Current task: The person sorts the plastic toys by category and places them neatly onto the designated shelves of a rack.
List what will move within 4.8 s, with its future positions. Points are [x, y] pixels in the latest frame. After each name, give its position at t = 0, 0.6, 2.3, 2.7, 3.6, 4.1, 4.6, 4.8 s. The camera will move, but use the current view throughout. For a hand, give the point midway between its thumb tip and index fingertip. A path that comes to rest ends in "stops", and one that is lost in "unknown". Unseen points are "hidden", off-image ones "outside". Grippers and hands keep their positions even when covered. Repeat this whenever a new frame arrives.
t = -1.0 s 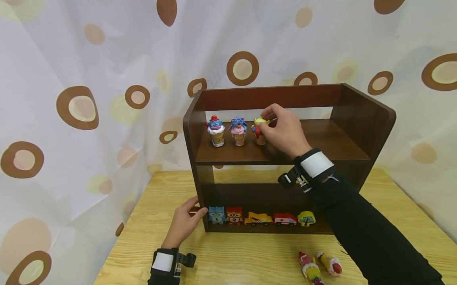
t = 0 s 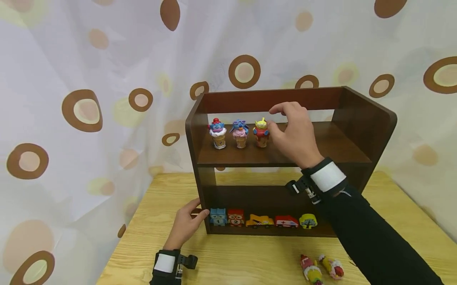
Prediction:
pink pig ice cream cone toy: hidden hidden hidden hidden outside [329, 278] [326, 269] [328, 260]
right hand: [273, 118] [287, 145] unknown

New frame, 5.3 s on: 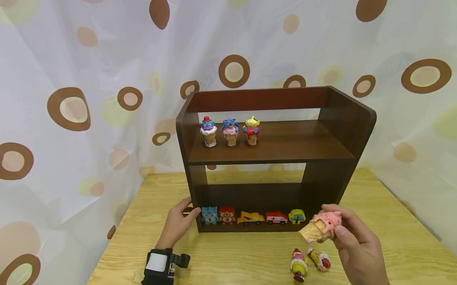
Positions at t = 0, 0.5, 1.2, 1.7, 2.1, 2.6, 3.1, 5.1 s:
pink pig ice cream cone toy: [321, 226] [330, 175] [288, 128] [276, 130] [273, 131] stops
right hand: [332, 214] [334, 166] [291, 121] [281, 123] [278, 125] [277, 127] [291, 118] [289, 272]

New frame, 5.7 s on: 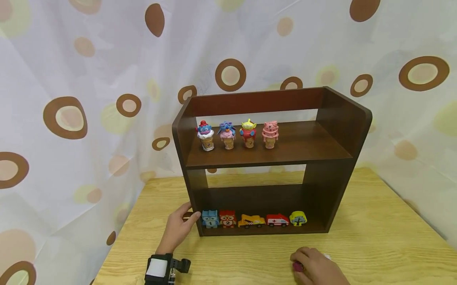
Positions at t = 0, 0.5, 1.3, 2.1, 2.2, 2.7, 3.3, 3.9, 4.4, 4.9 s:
pink bear ice cream toy with yellow-green cup: [298, 265] [306, 251] [307, 246] [320, 237] [320, 236] [325, 214] [314, 138] [297, 121] [290, 130] [291, 132]
right hand: [294, 262] [304, 245] [311, 238] [319, 223] [318, 220] [326, 200] [316, 132] [300, 113] [294, 121] [293, 123]

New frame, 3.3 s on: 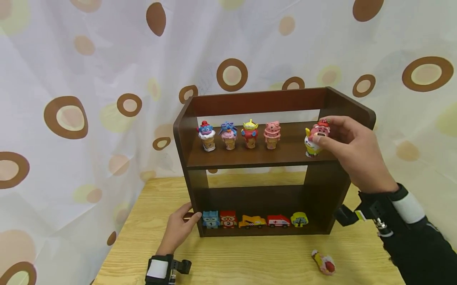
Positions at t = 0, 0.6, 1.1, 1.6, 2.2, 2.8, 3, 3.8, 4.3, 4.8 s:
pink bear ice cream toy with yellow-green cup: [316, 139] [299, 121] [292, 130] stops
right hand: [319, 133] [302, 113] [296, 122] [295, 123] [302, 120] [325, 145] [324, 171] [321, 244] [320, 257] [327, 256]

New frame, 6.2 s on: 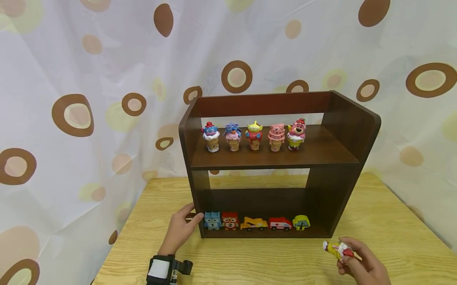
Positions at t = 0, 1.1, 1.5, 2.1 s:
strawberry-topped white and yellow ice cream toy: [338, 250] [337, 154] [326, 142] hidden
right hand: [341, 241] [338, 153] [327, 142] unknown

